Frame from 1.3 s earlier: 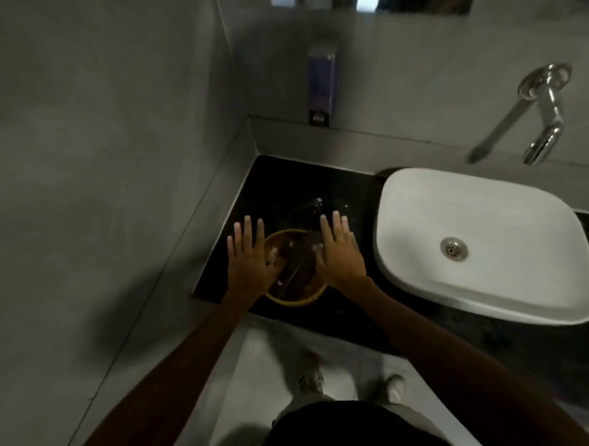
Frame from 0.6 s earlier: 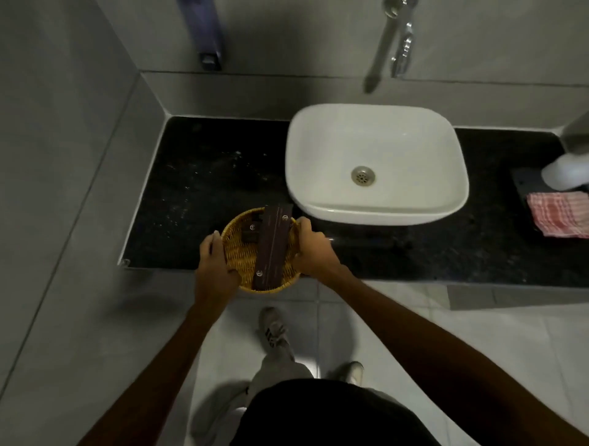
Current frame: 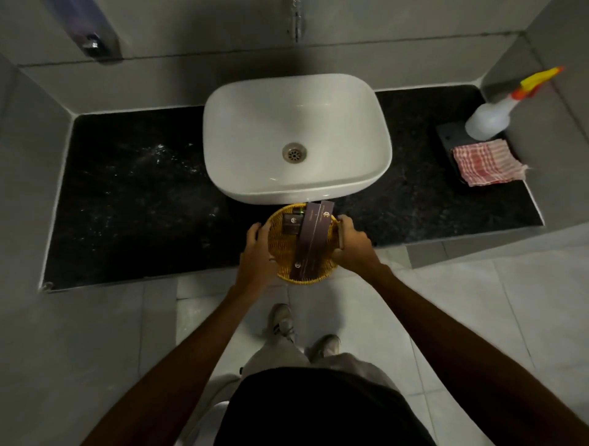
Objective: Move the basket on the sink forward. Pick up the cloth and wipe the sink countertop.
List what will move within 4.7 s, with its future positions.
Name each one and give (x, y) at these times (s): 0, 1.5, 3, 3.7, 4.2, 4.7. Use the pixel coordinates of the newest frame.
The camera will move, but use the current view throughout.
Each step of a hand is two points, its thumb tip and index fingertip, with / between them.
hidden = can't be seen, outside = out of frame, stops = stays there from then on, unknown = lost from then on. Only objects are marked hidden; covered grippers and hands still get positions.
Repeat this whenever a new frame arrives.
round wicker basket with toiletry boxes: (302, 243) (214, 233) stops
red and white checked cloth: (488, 163) (483, 121) (215, 233) (195, 157) (143, 145) (118, 147)
left hand: (275, 260)/(270, 226) (462, 116)/(463, 112) (155, 216)/(144, 200) (154, 215)/(142, 198) (155, 217)/(143, 200) (122, 173)/(104, 160)
right hand: (333, 253)/(342, 217) (489, 126)/(479, 116) (190, 223)/(224, 216) (175, 153)/(204, 145) (124, 163)/(129, 143) (174, 162)/(189, 144)

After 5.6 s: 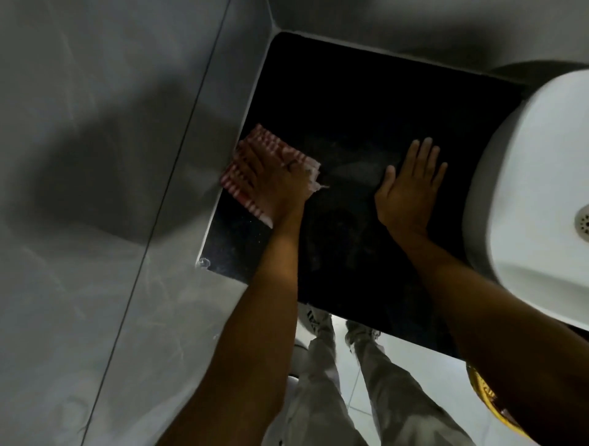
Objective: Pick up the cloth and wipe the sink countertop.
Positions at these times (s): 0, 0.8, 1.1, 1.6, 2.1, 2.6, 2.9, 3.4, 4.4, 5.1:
red and white checked cloth: (270, 175) (292, 242) (272, 237) (283, 178) (361, 308) (349, 237) (357, 182) (353, 139) (320, 304) (337, 220)
left hand: (285, 166)/(249, 156) (326, 234)/(287, 217) (296, 236)/(269, 211) (308, 180)/(302, 148) (372, 330)/(385, 314) (313, 182)/(350, 212) (325, 154)/(337, 164) (363, 151)/(359, 113) (313, 330)/(331, 304) (316, 201)/(322, 191)
right hand: (394, 167)/(423, 143) (389, 150)/(418, 128) (390, 150)/(419, 127) (389, 149)/(418, 127) (387, 173)/(387, 165) (385, 221)/(381, 209) (394, 178)/(394, 170) (402, 160)/(409, 141) (357, 325)/(356, 291) (376, 208)/(371, 207)

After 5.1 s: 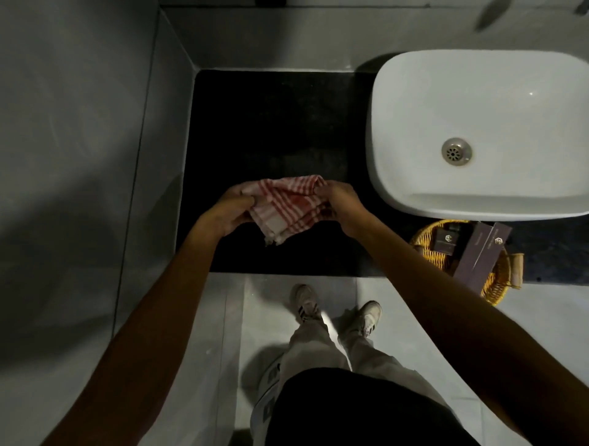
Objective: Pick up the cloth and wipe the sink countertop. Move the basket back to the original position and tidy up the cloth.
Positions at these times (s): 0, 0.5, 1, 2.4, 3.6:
round wicker basket with toiletry boxes: (462, 262) (462, 262) (469, 274) (289, 228) hidden
red and white checked cloth: (286, 207) (278, 142) (290, 152) (274, 141) outside
left hand: (266, 199)/(269, 191) (262, 151)/(250, 126) (420, 264)/(400, 230) (266, 144)/(243, 144) outside
right hand: (313, 191)/(310, 191) (318, 147)/(321, 148) (478, 263)/(483, 242) (293, 135)/(307, 133) outside

